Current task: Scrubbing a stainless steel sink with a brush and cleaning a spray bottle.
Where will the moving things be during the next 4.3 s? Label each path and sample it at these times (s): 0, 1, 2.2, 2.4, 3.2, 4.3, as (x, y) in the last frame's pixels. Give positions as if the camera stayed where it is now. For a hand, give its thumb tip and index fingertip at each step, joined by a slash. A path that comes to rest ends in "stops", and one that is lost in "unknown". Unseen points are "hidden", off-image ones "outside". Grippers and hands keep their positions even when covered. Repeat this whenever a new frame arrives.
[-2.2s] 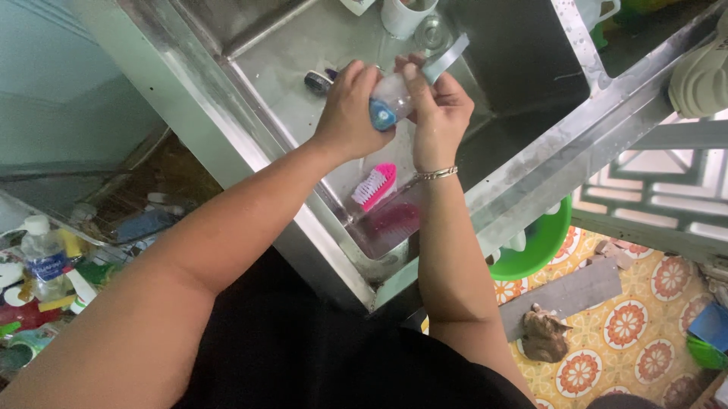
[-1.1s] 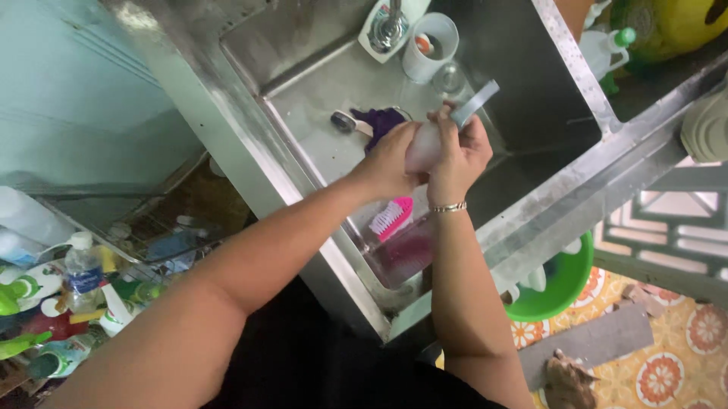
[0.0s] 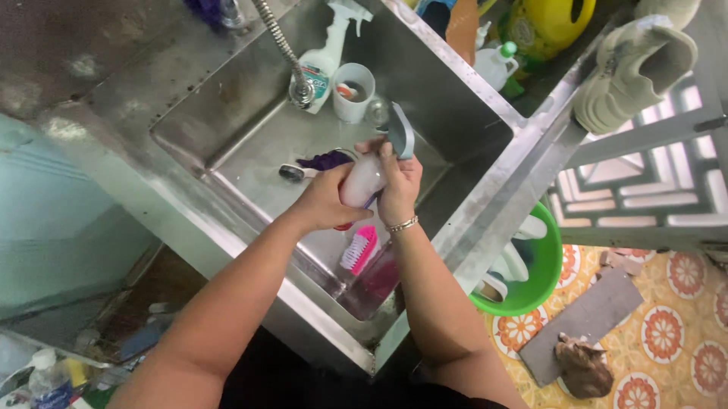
translucent spray bottle body with red liquid: (362, 184) (375, 186) (377, 168) (348, 214) (313, 222) (304, 220)
grey trigger spray head: (399, 131) (430, 145) (441, 131) (397, 144) (303, 180) (304, 175)
left hand: (367, 213)/(363, 177) (376, 204)/(360, 164) (125, 136)/(57, 154) (124, 135)/(55, 151) (126, 138)/(74, 145) (127, 128)/(121, 140)
right hand: (387, 146)/(375, 144) (420, 133)/(410, 147) (424, 127)/(413, 125) (404, 134)/(387, 130) (281, 187)/(293, 183) (282, 179)/(289, 175)

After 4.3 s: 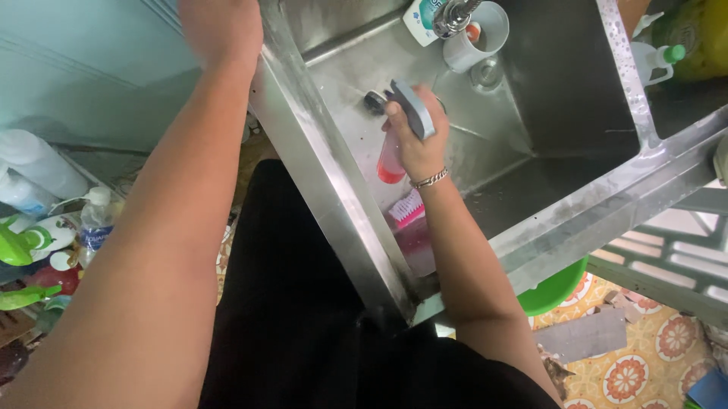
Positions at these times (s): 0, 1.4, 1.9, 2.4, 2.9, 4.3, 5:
translucent spray bottle body with red liquid: (391, 157) (415, 154) (415, 152) (416, 150) (409, 149) (415, 156) (402, 147)
grey trigger spray head: (412, 109) (427, 115) (418, 122) (433, 103) (434, 104) (418, 109) (422, 103)
left hand: outside (412, 77)/(400, 96) (407, 78)/(387, 104) (361, 28)/(359, 54) (402, 56)/(403, 61) (403, 70)/(393, 90) (254, 16)/outside
right hand: (390, 104)/(394, 102) (397, 114)/(403, 107) (386, 121)/(407, 104) (407, 97)/(419, 97) (406, 96)/(410, 97) (387, 115)/(400, 103) (393, 95)/(403, 97)

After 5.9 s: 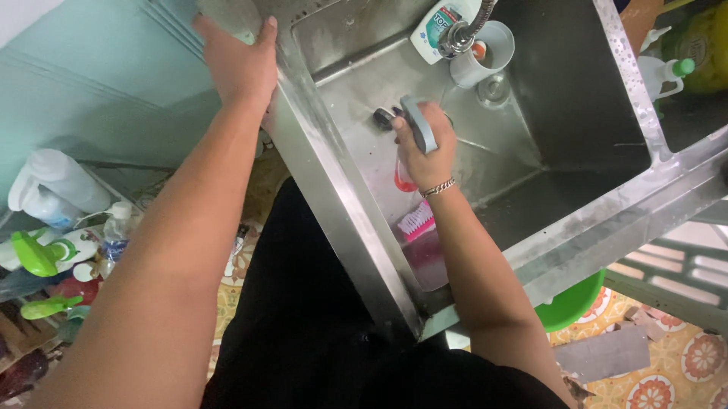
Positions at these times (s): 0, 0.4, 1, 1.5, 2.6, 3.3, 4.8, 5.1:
translucent spray bottle body with red liquid: (405, 173) (382, 166) (383, 163) (385, 164) (374, 146) (345, 117) (336, 52) (345, 55)
grey trigger spray head: (417, 123) (401, 121) (403, 115) (403, 118) (407, 114) (365, 66) outside outside
left hand: (271, 23)/(204, 10) (271, 22)/(206, 12) (269, 19)/(204, 11) (266, 19)/(208, 11) (275, 18)/(212, 13) (279, 19)/(212, 15) (286, 22)/(224, 17) (284, 22)/(222, 18)
right hand: (395, 119)/(405, 117) (376, 115)/(384, 117) (380, 108)/(386, 109) (379, 114)/(387, 114) (376, 103)/(385, 104) (325, 63)/(347, 57) outside outside

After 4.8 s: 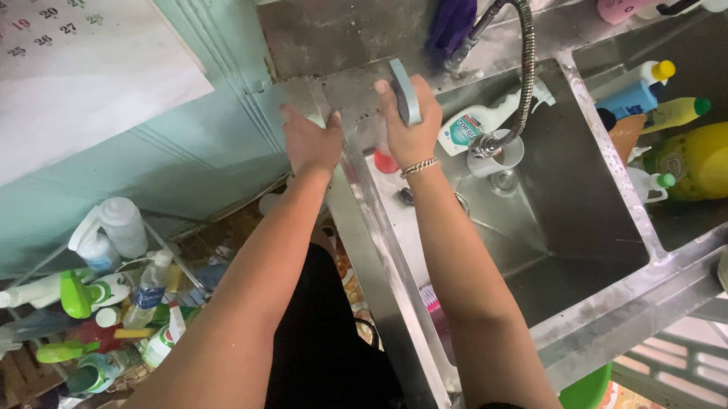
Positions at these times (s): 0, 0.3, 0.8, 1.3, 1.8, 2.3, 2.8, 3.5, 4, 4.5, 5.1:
translucent spray bottle body with red liquid: (384, 149) (391, 151) (401, 176) (405, 207) (435, 267) (409, 247) (396, 218) (395, 195) (456, 275) (477, 346) (448, 390)
grey trigger spray head: (405, 92) (414, 93) (424, 116) (435, 159) (476, 224) (432, 202) (418, 177) (428, 161) (526, 269) (560, 369) (544, 378)
left hand: (338, 115)/(284, 106) (336, 115)/(283, 107) (333, 115)/(288, 106) (328, 115)/(272, 104) (314, 107)/(260, 92) (321, 103)/(279, 85) (321, 104)/(277, 86) (319, 100)/(259, 86) (315, 103)/(256, 90) (457, 372)/(481, 319) outside/(458, 352)
right hand: (377, 85)/(391, 95) (391, 85)/(401, 93) (404, 110)/(408, 117) (421, 149)/(424, 146) (462, 210)/(456, 208) (414, 194)/(416, 198) (402, 171)/(405, 172) (413, 151)/(416, 153) (517, 254)/(511, 242) (570, 365)/(544, 335) (546, 377)/(508, 391)

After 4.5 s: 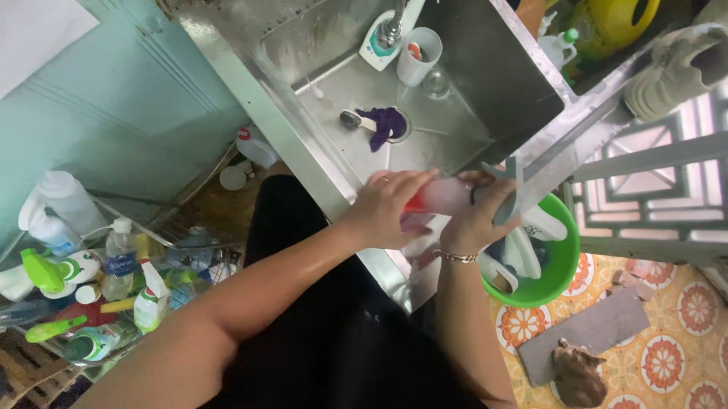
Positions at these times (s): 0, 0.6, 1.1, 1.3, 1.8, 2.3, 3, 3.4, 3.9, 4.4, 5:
translucent spray bottle body with red liquid: (435, 197) (414, 238) (403, 232) (400, 213) (392, 211) (391, 217) (395, 214) (402, 146) (405, 79) (408, 74) (397, 89)
grey trigger spray head: (508, 191) (488, 191) (454, 195) (455, 196) (444, 187) (440, 187) (668, 225) (518, 131) (440, 68) (439, 66) (424, 76)
flexible chrome faucet: (387, 34) (387, 34) (387, 34) (387, 34) (387, 34) (387, 34) (387, 34) (387, 34) (387, 34) (384, 21) outside
left hand: (425, 230)/(430, 168) (409, 275)/(422, 213) (408, 269)/(421, 207) (414, 254)/(407, 187) (409, 252)/(403, 186) (404, 253)/(398, 191) (400, 245)/(394, 202) (414, 173)/(395, 137) (351, 32)/outside outside (423, 0)/(427, 4)
right hand: (514, 180)/(491, 169) (488, 187)/(463, 217) (438, 190)/(431, 211) (432, 182)/(418, 200) (423, 177)/(414, 195) (427, 183)/(420, 199) (690, 224)/(636, 201) (479, 135)/(493, 115) (396, 81)/(423, 66) (395, 77)/(419, 65) (385, 93)/(412, 83)

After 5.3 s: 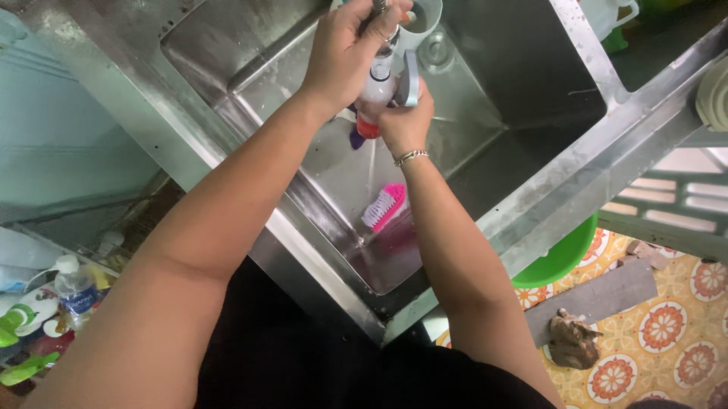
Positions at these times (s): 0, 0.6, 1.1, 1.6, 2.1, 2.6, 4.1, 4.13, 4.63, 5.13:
grey trigger spray head: (408, 78) (413, 76) (414, 75) (416, 74) (417, 73) (415, 71) (420, 70) (420, 70) (422, 70) (413, 74)
flexible chrome faucet: (384, 41) (388, 39) (386, 39) (384, 34) (377, 26) (375, 26) (379, 30) (380, 29) (376, 38) (383, 36)
left hand: (394, 10)/(406, 7) (398, 10)/(410, 8) (398, 11)/(409, 12) (399, 16)/(406, 12) (395, 38)/(395, 17) (398, 38)/(391, 21) (402, 40)/(389, 23) (403, 39)/(392, 21) (395, 41)/(387, 37) (403, 23)/(396, 42)
right hand: (358, 102)/(391, 83) (362, 97)/(393, 79) (364, 97)/(394, 78) (364, 95)/(395, 75) (362, 92)/(396, 75) (362, 92)/(397, 75) (368, 90)/(401, 69) (369, 89)/(401, 68) (371, 91)/(404, 76) (364, 100)/(394, 80)

